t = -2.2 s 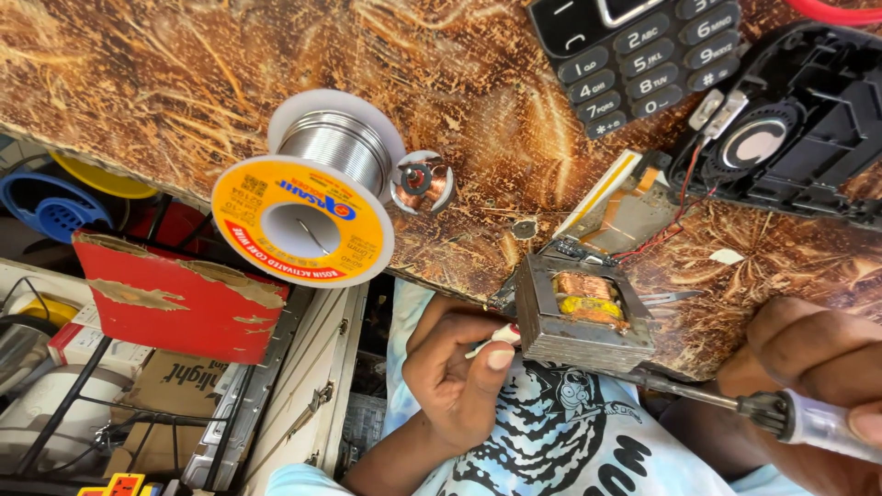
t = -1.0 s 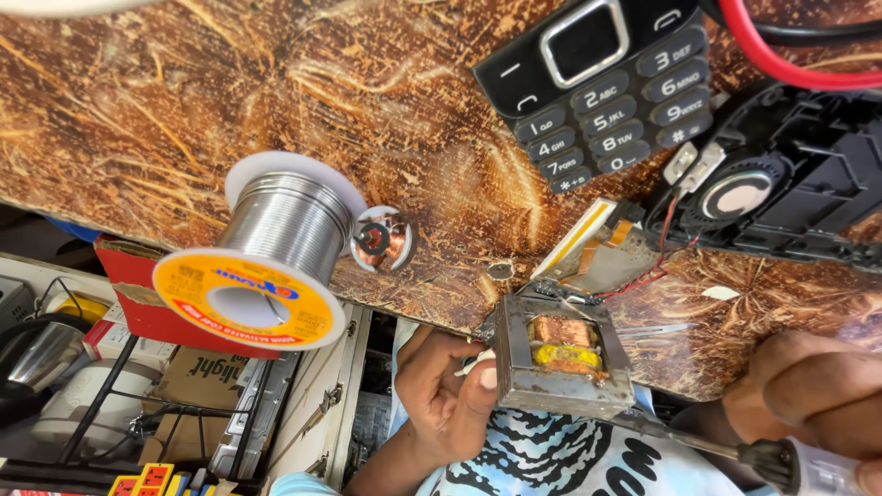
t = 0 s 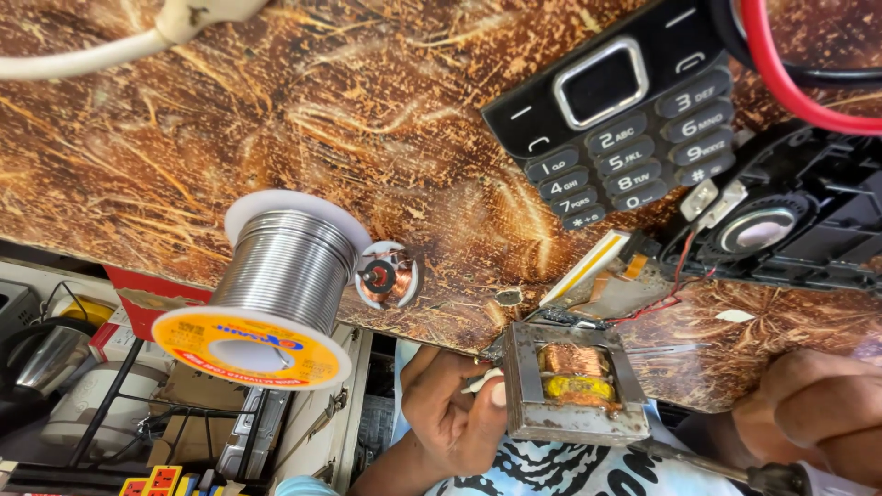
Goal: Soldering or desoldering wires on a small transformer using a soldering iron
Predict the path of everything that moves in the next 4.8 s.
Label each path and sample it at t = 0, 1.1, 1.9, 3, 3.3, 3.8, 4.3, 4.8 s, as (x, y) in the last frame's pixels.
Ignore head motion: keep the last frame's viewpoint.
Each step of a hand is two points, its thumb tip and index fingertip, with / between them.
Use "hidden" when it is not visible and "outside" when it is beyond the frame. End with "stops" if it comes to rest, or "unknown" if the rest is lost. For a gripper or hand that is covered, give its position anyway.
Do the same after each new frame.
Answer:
soldering iron: (781, 481) (790, 472) (766, 452) (768, 449) (771, 451) (767, 450) (764, 450) (775, 448)
left hand: (495, 383)/(488, 378) (478, 395)/(514, 415) (485, 376)/(503, 414) stops
right hand: (806, 416)/(815, 405) (830, 464)/(852, 481) (799, 480)/(842, 479) (710, 432)/(834, 469) (726, 443)/(832, 472) (714, 426)/(837, 475) (725, 437)/(843, 479) (719, 421)/(824, 457)

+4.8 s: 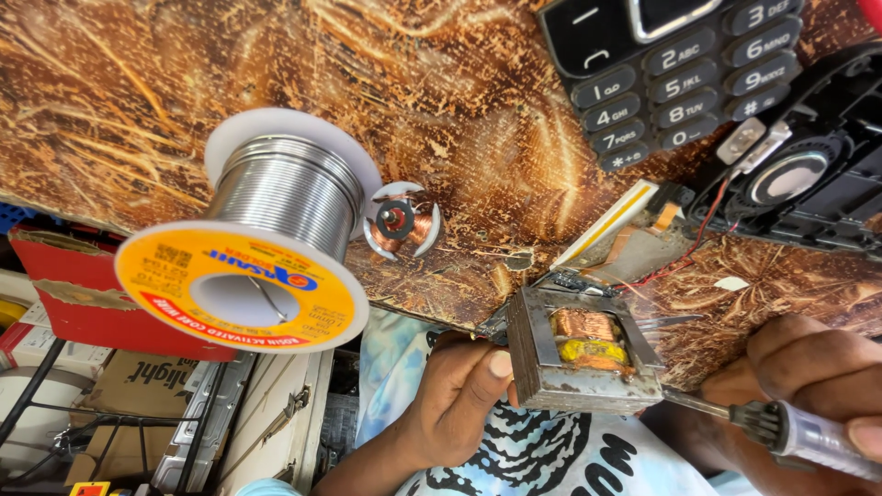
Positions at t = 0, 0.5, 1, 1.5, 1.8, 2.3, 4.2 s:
left hand: (502, 360)/(517, 404) (503, 359)/(518, 405) (503, 359)/(515, 405) (502, 358)/(517, 406) (502, 358)/(517, 404) (501, 358)/(516, 403) (481, 381)/(481, 359)
right hand: (712, 401)/(810, 428) (710, 407)/(823, 434) (856, 460)/(824, 438) (867, 469)/(825, 440) (765, 415)/(822, 436) (693, 411)/(784, 413) (726, 370)/(805, 432)

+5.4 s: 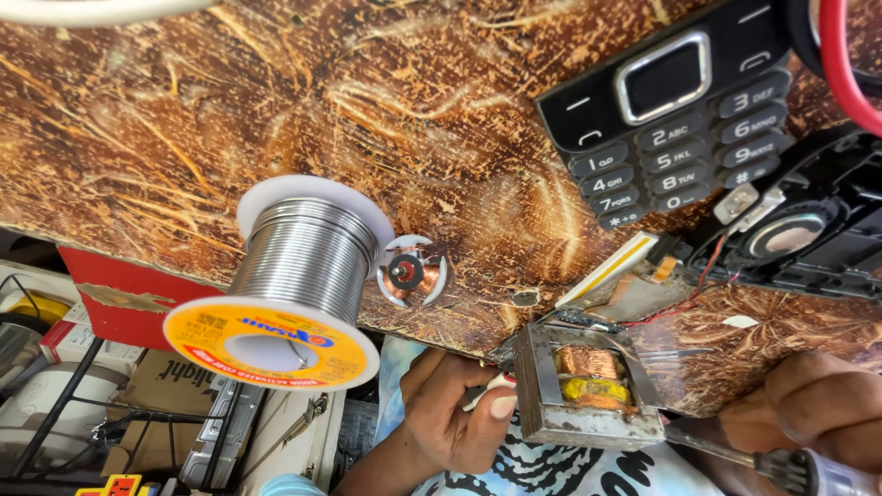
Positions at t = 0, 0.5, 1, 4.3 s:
right hand: (782, 442)/(778, 418) (779, 434)/(803, 440) (807, 392)/(795, 394) unknown

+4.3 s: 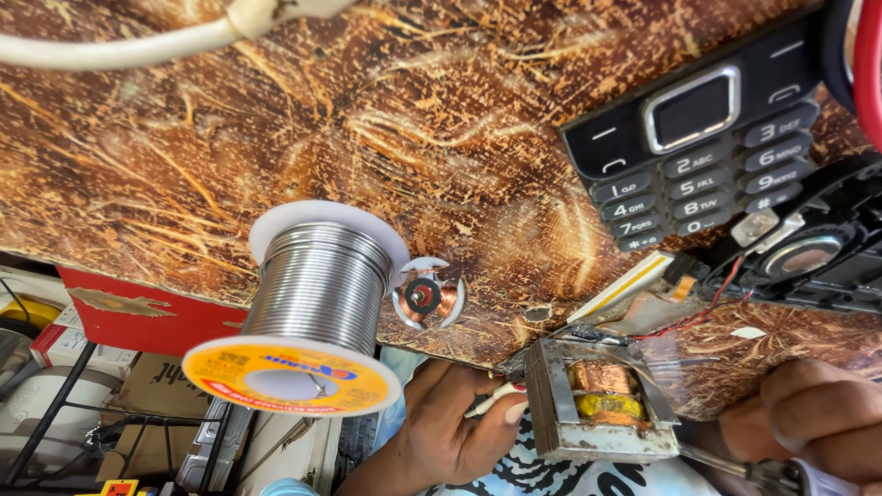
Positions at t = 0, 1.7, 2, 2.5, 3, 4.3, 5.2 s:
soldering iron: hidden (760, 473) (755, 478) (741, 477) stops
left hand: (513, 407)/(501, 382) (486, 408)/(504, 380) stops

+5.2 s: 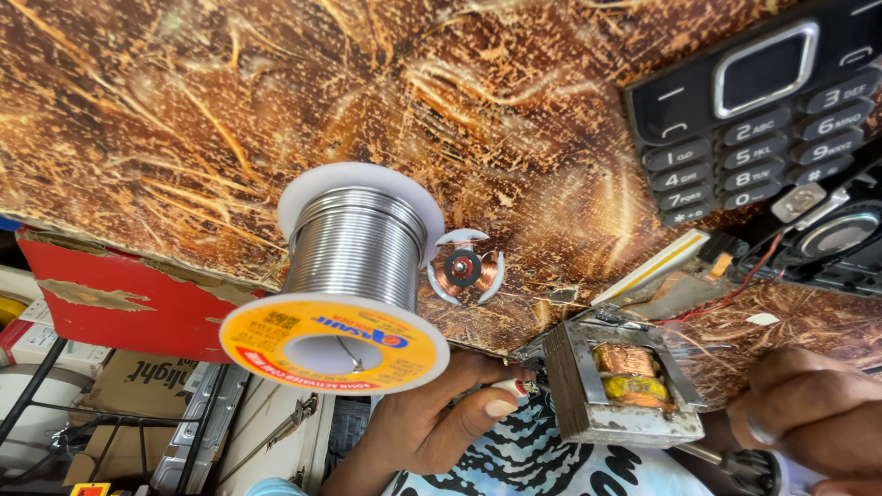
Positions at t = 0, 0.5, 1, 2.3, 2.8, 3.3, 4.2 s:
soldering iron: (752, 471) (750, 471) (750, 471) (774, 483) (761, 490) (758, 488) (744, 488)
left hand: (503, 404)/(522, 377) (503, 403)/(522, 378) (501, 403)/(523, 376) (508, 403)/(500, 386) (507, 406)/(503, 382) (513, 405)/(500, 386) (510, 409)/(493, 393)
right hand: (831, 489)/(791, 458) (827, 489)/(784, 459) (823, 493)/(792, 460) (801, 423)/(782, 422) (808, 423)/(798, 402) (807, 422)/(787, 403) (736, 461)/(812, 479)

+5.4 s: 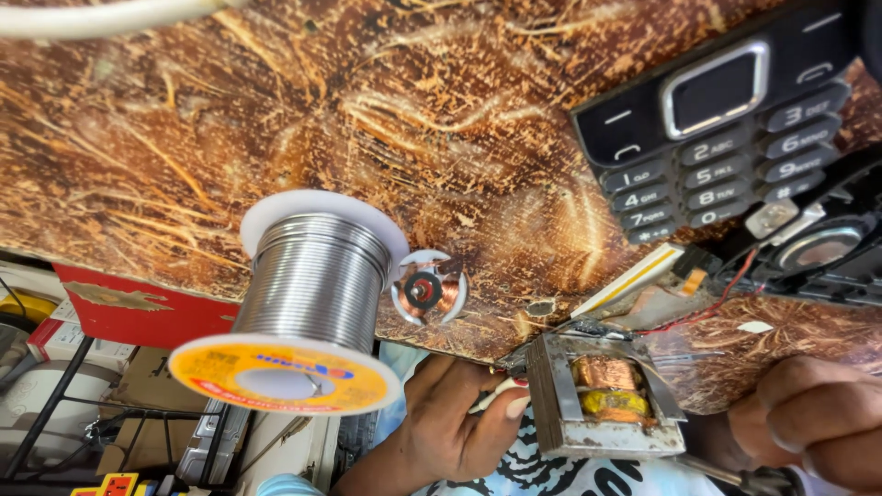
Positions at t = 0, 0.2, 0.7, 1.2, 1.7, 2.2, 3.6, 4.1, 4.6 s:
soldering iron: (766, 484) (766, 470) (754, 460) (751, 461) (745, 466) (741, 477) (732, 486) stops
right hand: (797, 426)/(795, 435) outside/(838, 492) (854, 482)/(811, 465) (845, 491)/(801, 466) (819, 485)/(798, 461) (762, 473)/(800, 468) (781, 441)/(743, 451) (812, 401)/(797, 425) (769, 476)/(747, 475)

